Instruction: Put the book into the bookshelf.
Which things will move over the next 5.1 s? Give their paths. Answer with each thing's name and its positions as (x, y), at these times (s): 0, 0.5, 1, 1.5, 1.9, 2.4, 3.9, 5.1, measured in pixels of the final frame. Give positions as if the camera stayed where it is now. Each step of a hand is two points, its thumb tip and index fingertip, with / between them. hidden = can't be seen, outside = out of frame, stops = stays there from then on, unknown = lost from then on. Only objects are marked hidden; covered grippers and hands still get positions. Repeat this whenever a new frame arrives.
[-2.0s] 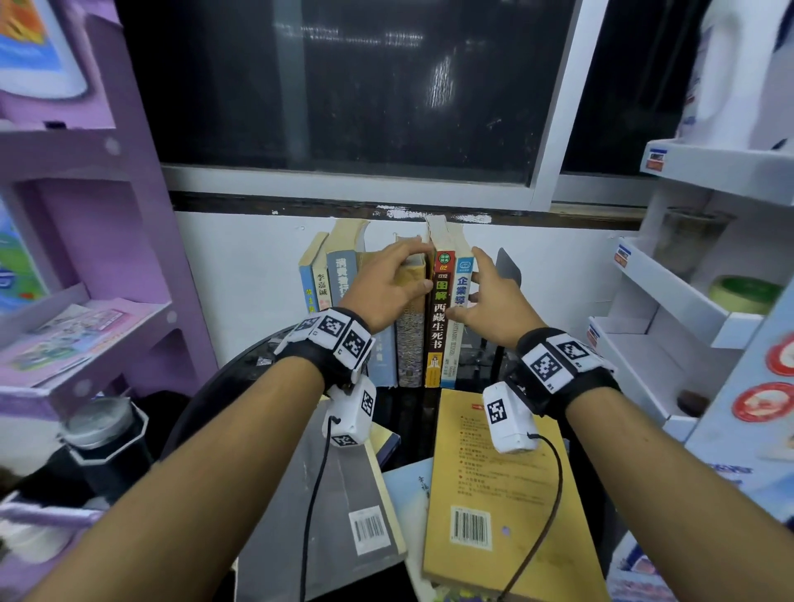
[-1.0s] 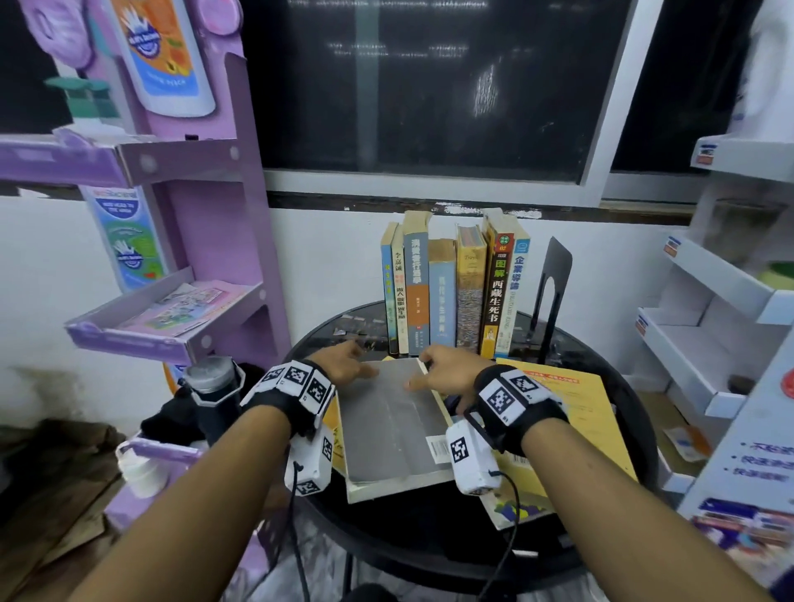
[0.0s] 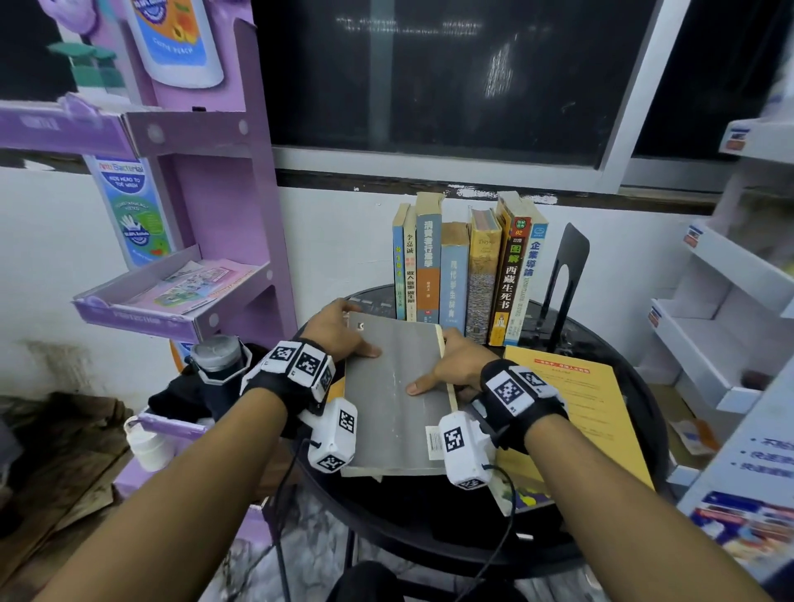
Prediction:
gray paperback book: (395, 392) (414, 346) (464, 316) (534, 319) (606, 319) (607, 293) (547, 271) (541, 269)
left hand: (382, 355)/(362, 313) (395, 285)/(379, 264) (444, 265)/(430, 234) (510, 260)/(509, 230) (545, 236)/(541, 210) (550, 229)/(547, 203) (534, 234)/(530, 211) (534, 233)/(531, 214)
right hand: (396, 393)/(431, 345) (425, 334)/(462, 267) (489, 292)/(514, 247) (546, 285)/(546, 238) (611, 276)/(608, 241) (608, 257)/(605, 228) (534, 261)/(536, 221) (525, 282)/(536, 216)

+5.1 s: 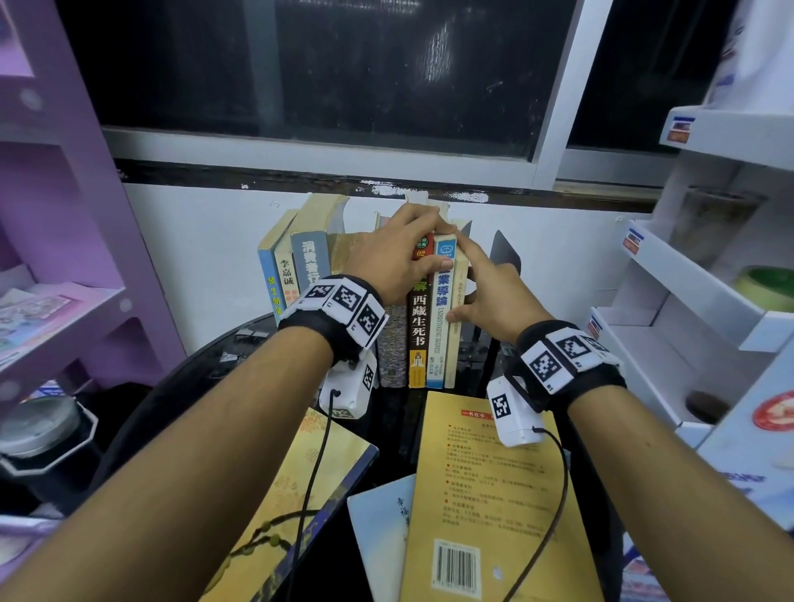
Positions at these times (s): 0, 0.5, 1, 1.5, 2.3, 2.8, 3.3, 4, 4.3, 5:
gray paperback book: (457, 313) (456, 311) (480, 338) stops
yellow book with red banner and barcode: (496, 503) (496, 503) (496, 503) (496, 503) (483, 489) (484, 482) (496, 431) (501, 410) (504, 418) (566, 392)
left hand: (451, 255)/(448, 227) (449, 257)/(453, 226) (443, 279)/(444, 223) (447, 372)/(437, 308) (472, 477)/(429, 421) (463, 513)/(449, 438) (466, 438)/(451, 381) (479, 345)/(457, 298) (488, 347)/(469, 292) (488, 256)/(476, 224)
right hand: (447, 313)/(456, 228) (446, 311)/(463, 230) (463, 326)/(473, 251) (476, 399)/(487, 338) (506, 501)/(531, 461) (507, 511)/(521, 470) (507, 433)/(557, 384) (546, 362)/(589, 321) (573, 371)/(563, 325) (632, 305)/(624, 261)

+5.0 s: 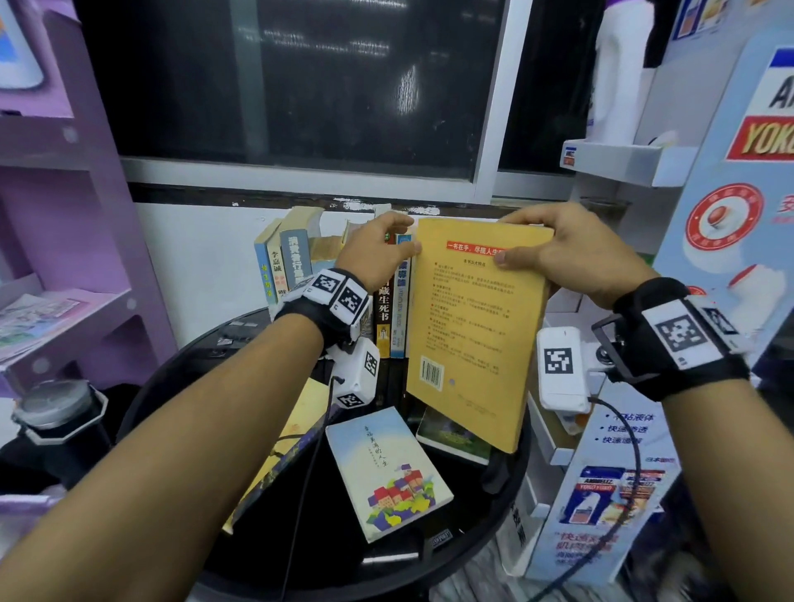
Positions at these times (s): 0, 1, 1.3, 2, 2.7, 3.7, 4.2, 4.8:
yellow book with red banner and barcode: (475, 329) (463, 285) (454, 270) (418, 262) (414, 269) stops
left hand: (419, 239)/(412, 219) (421, 251)/(418, 242) (422, 252)/(418, 238) (416, 261)/(415, 243) (415, 259)/(413, 235) (411, 259)/(410, 238) stops
right hand: (494, 255)/(492, 231) (472, 241)/(479, 222) (468, 231)/(477, 211) (422, 228)/(430, 215) (416, 272)/(416, 214) stops

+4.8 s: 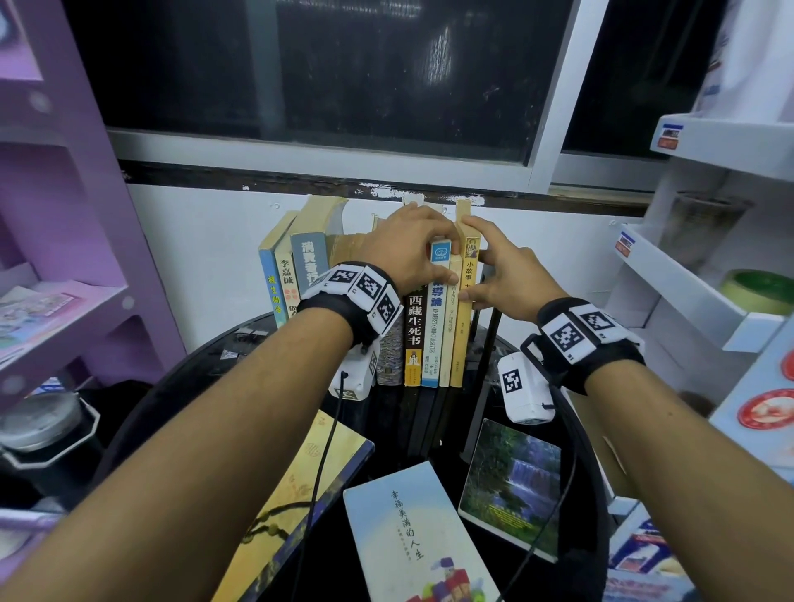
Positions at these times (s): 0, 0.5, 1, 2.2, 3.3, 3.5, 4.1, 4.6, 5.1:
yellow book with red banner and barcode: (465, 300) (469, 301) (479, 310) stops
pale blue book with colorful houses: (417, 542) (417, 542) (417, 542) (418, 546) (483, 438) (514, 417) (504, 362) (489, 345) (484, 346)
left hand: (459, 276)/(456, 249) (451, 269)/(452, 226) (433, 338)/(433, 291) (400, 545)/(404, 460) (465, 365)/(459, 330) (470, 299)/(467, 261) (483, 262)/(481, 216) (481, 254)/(476, 225) (481, 255)/(476, 227)
right hand: (461, 293)/(464, 219) (461, 293)/(478, 218) (456, 357)/(466, 295) (421, 548)/(419, 470) (499, 392)/(497, 380) (522, 367)/(524, 368) (508, 329)/(507, 328) (483, 321)/(482, 309) (466, 353)/(468, 293)

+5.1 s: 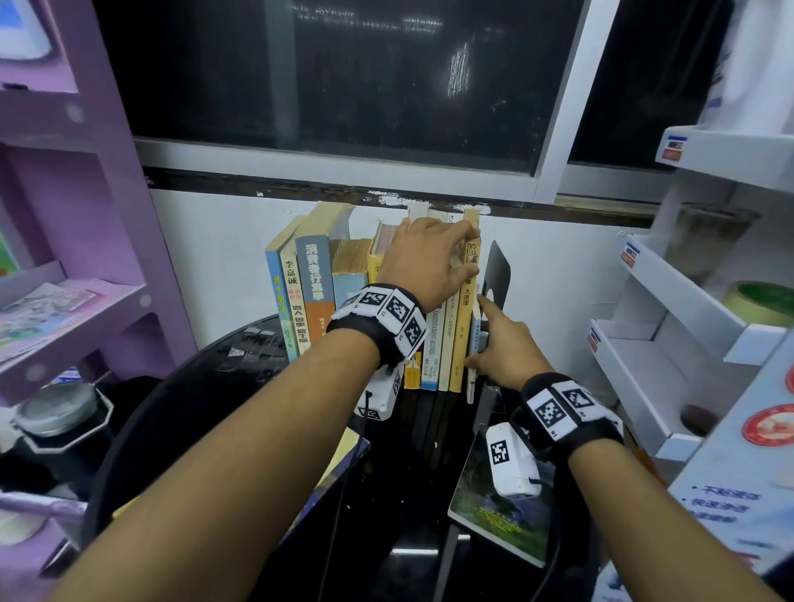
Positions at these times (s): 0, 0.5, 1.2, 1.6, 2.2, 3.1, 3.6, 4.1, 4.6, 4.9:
small green book with waterfall cover: (499, 500) (499, 500) (499, 500) (499, 500) (499, 500) (509, 482) (498, 441) (524, 391) (495, 365) (486, 356)
left hand: (478, 260)/(475, 234) (477, 259)/(473, 233) (478, 261)/(473, 231) (481, 268)/(483, 232) (503, 412)/(497, 366) (509, 470)/(481, 412) (489, 418)/(478, 367) (481, 286)/(480, 238) (487, 273)/(490, 226) (480, 276)/(482, 236)
right hand: (463, 357)/(467, 298) (463, 351)/(467, 288) (467, 350)/(470, 288) (483, 375)/(487, 330) (510, 482)/(531, 432) (521, 506)/(534, 434) (523, 417)/(515, 394) (540, 367)/(530, 348) (498, 351)/(494, 328) (483, 353)/(483, 320)

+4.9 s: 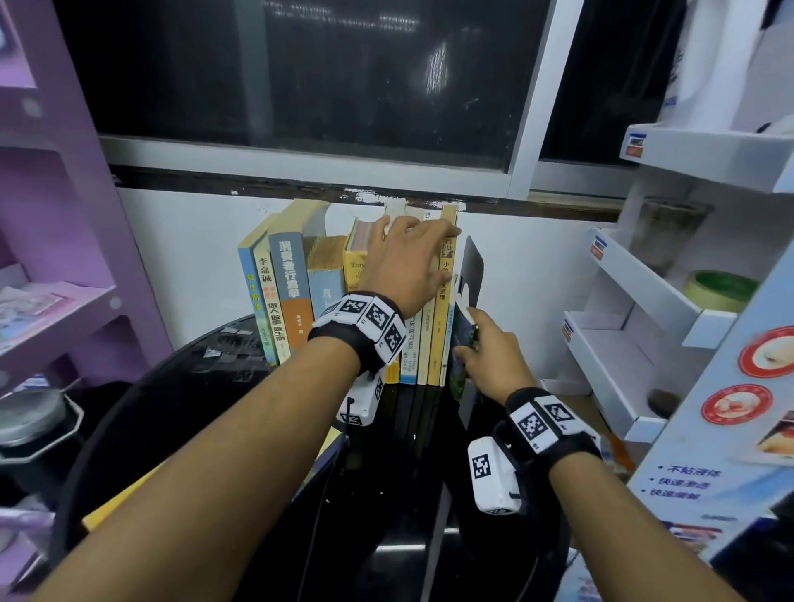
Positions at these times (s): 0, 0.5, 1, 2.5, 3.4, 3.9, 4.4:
yellow book with gold pendant cover: (130, 496) (130, 496) (130, 496) (130, 496) (130, 496) (234, 497) (226, 508)
left hand: (453, 269)/(454, 231) (450, 268)/(451, 228) (450, 269)/(453, 229) (444, 275)/(454, 225) (297, 402)/(286, 367) (266, 463)/(242, 407) (260, 468)/(236, 416)
right hand: (458, 346)/(458, 313) (450, 336)/(451, 298) (453, 339)/(448, 298) (449, 351)/(457, 324) (324, 422)/(360, 405) (271, 485)/(326, 443) (284, 493)/(310, 450)

